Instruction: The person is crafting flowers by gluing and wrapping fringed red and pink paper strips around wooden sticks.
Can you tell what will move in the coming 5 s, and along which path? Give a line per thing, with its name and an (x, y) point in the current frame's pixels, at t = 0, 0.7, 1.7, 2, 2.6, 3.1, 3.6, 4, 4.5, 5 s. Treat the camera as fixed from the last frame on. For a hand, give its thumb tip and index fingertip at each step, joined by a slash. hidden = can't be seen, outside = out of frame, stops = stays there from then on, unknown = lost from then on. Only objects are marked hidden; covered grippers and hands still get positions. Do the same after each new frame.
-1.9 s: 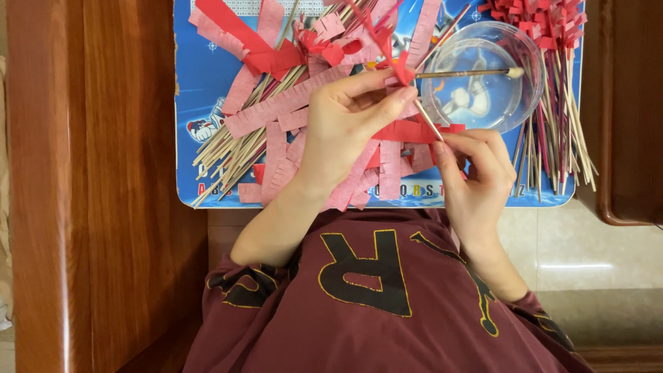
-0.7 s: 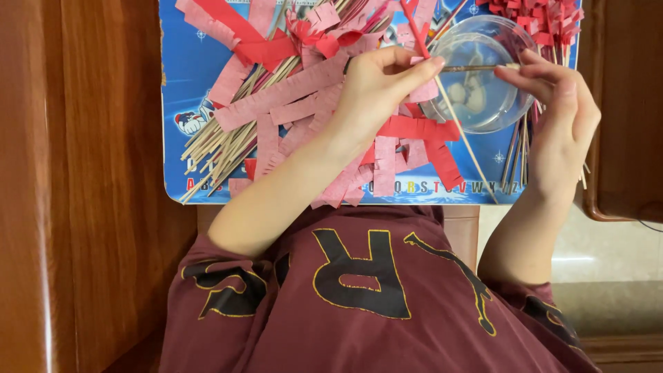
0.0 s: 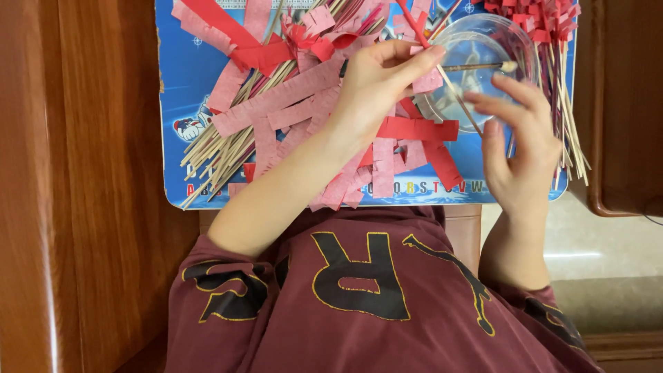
stick wrapped in red and pink fringed paper: (432, 57) (429, 40) (426, 47) (444, 46) (439, 49) (442, 51) (438, 43) (444, 41) (457, 48) (452, 45)
left hand: (436, 54)/(434, 61) (431, 54)/(435, 52) (446, 68)/(436, 18) (450, 70)/(451, 48) (440, 73)/(442, 59) (441, 80)/(449, 64) (432, 92)/(442, 82) (438, 107)/(443, 87) (437, 118)/(442, 102) (430, 112)/(439, 100)
right hand: (491, 113)/(479, 102) (468, 109)/(475, 105) (455, 113)/(469, 112) (453, 114)/(471, 118) (436, 132)/(432, 125) (436, 133)/(431, 125) (425, 149)/(410, 145) (412, 157)/(410, 154) (410, 170)/(411, 167) (412, 173)/(407, 163)

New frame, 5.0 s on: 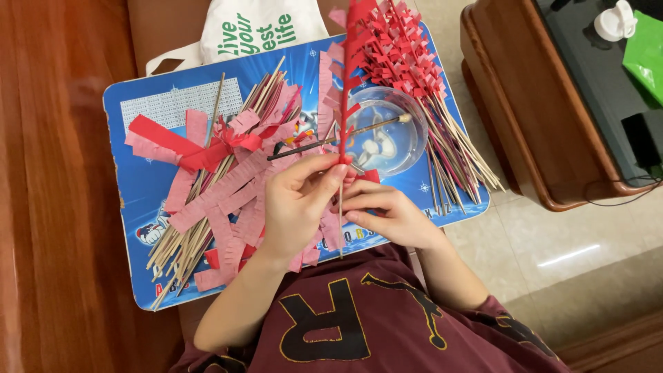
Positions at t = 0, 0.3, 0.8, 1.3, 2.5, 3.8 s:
stick wrapped in red and pink fringed paper: (344, 119) (338, 114) (313, 116) (303, 122) (311, 126) (434, 104)
left hand: (340, 171)/(345, 160) (341, 174)/(344, 162) (330, 169)/(337, 158) (334, 173)/(336, 159) (331, 163)/(333, 156) (211, 163)/(185, 127)
right hand: (349, 220)/(344, 213) (348, 221)/(353, 216) (351, 227)/(345, 221) (354, 213)/(344, 206) (359, 202)/(358, 198) (464, 133)/(462, 125)

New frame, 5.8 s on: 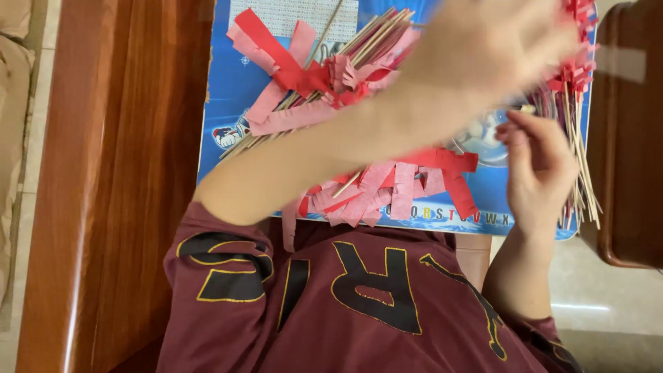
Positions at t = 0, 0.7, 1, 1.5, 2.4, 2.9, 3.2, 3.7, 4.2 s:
long bare wooden stick: hidden (641, 140) (603, 144) (617, 140) (587, 152) (559, 119) (553, 126) (556, 128) (529, 123)
layered red and pink fringed paper strips: (271, 52) (271, 52) (271, 52) (271, 52) (267, 78) (261, 93) (291, 75) (313, 101) (325, 111)
left hand: (543, 62)/(553, 38) (322, 105)/(314, 94) (246, 110)/(236, 104) (253, 122)/(245, 119) (257, 94)/(252, 83) (251, 70)/(252, 55) (261, 21)/(260, 26) (285, 50)/(296, 46) (329, 45)/(347, 48)
right hand: (515, 130)/(509, 120) outside/(659, 197) (651, 162)/(621, 160) (633, 144)/(626, 133) (581, 167)/(588, 146) (570, 172)/(554, 139) (576, 164)/(550, 141) (561, 154)/(552, 144) (525, 150)/(522, 137)

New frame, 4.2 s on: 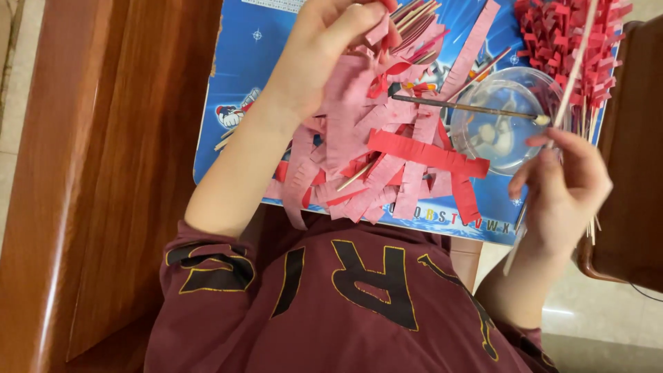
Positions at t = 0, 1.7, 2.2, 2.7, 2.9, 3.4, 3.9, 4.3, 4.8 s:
long bare wooden stick: (557, 124) (602, 122) (533, 105) (538, 95) (535, 95) (519, 103) stops
layered red and pink fringed paper strips: (352, 88) hidden hidden (488, 61) (486, 63) (494, 72) (487, 64) (494, 56) (486, 63)
right hand: (549, 152)/(547, 138) (566, 155)/(595, 135) (521, 170)/(537, 148) (524, 167)/(538, 143) (522, 164)/(533, 140) (512, 168)/(517, 142) (499, 168)/(508, 144) (495, 170)/(504, 144) (506, 169)/(511, 144)

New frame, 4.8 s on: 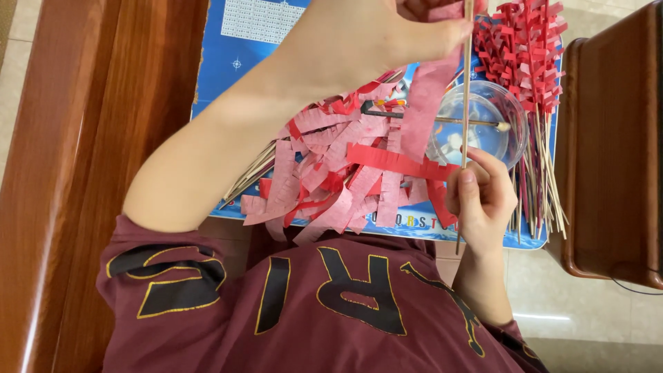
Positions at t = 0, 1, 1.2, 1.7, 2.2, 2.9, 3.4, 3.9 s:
long bare wooden stick: (466, 112) (472, 108) (471, 108) (471, 109) (532, 114) (515, 102) (510, 99) (503, 101)
layered red and pink fringed paper strips: (431, 81) (432, 80) (430, 84) (432, 76) (426, 79) (449, 117) (472, 88) (471, 91)
left hand: (464, 26)/(458, 24) (472, 20)/(467, 25) (472, 12)/(467, 20) (444, 4)/(415, 33) (449, 16)/(440, 30) (478, 68)/(491, 17) (485, 98)/(486, 77) (463, 79)/(479, 67)
right hand: (465, 173)/(467, 151) (466, 170)/(474, 149) (466, 172)/(474, 152) (466, 175)/(473, 154) (492, 167)/(514, 142) (475, 95)/(548, 50) (470, 96)/(539, 65) (464, 102)/(537, 68)

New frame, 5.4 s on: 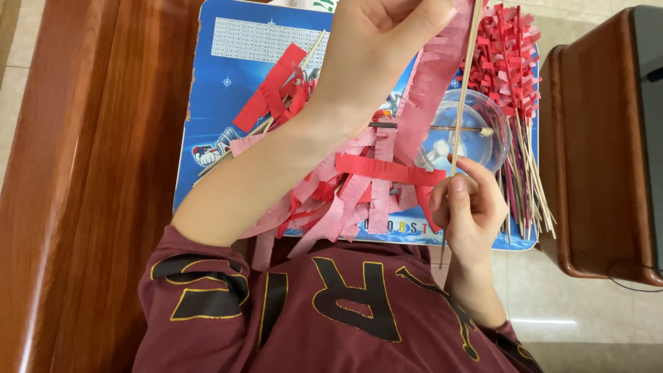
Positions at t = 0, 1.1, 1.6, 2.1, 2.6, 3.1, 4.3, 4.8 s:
long bare wooden stick: (461, 112) (461, 114) (467, 115) (463, 119) (470, 120) (471, 119) (456, 118) (438, 120)
layered red and pink fringed paper strips: (433, 75) (426, 109) (428, 105) (424, 110) (428, 96) (428, 92) (424, 92) (443, 53)
left hand: outside/(435, 30) (487, 16)/(465, 48) (470, 17)/(481, 14) (494, 37)/(479, 40) (467, 19)/(473, 18) (451, 20)/(461, 18) (448, 33)/(440, 23) (423, 28)/(406, 22)
right hand: (456, 181)/(455, 158) (452, 183)/(455, 162) (455, 185)/(457, 163) (456, 186)/(459, 164) (459, 188)/(462, 167) (461, 186)/(469, 166) (456, 173)/(455, 162) (440, 173)/(450, 160)

